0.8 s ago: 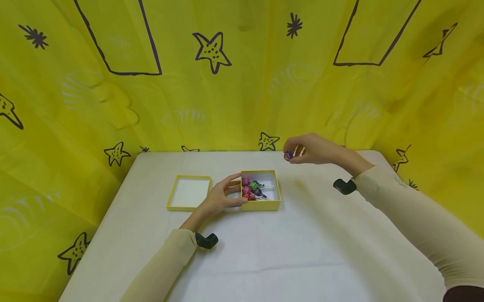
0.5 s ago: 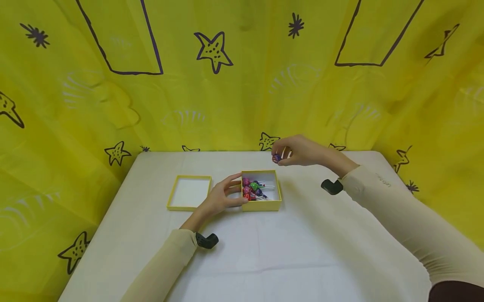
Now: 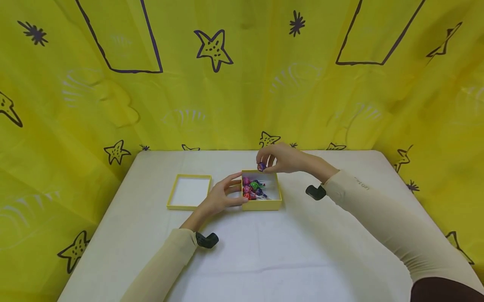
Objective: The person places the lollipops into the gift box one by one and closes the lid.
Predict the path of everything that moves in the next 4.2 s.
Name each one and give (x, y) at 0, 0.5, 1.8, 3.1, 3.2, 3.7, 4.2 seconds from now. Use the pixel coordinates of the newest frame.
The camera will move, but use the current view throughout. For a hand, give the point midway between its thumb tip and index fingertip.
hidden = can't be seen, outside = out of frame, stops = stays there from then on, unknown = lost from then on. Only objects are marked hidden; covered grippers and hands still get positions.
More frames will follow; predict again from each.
purple lollipop: (262, 166) (254, 182) (252, 190) (255, 192) (256, 192) hidden hidden
left hand: (248, 186) (248, 186) (248, 186) (249, 186) (249, 186) (242, 181) (220, 178)
right hand: (264, 170) (256, 186) (256, 195) (259, 195) (259, 195) (260, 189) (243, 179)

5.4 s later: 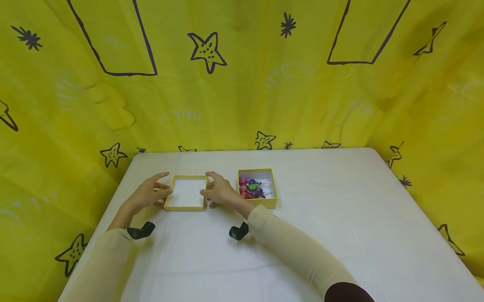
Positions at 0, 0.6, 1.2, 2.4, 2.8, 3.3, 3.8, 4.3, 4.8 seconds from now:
yellow gift box lid: (187, 193) (187, 193) (188, 191) (206, 158) (209, 157) (229, 160) (251, 171) (257, 180) (258, 183)
left hand: (174, 183) (174, 188) (175, 185) (188, 159) (193, 158) (213, 168) (236, 180) (243, 191) (244, 195)
right hand: (206, 183) (207, 186) (208, 183) (226, 155) (230, 153) (251, 162) (274, 177) (279, 187) (280, 192)

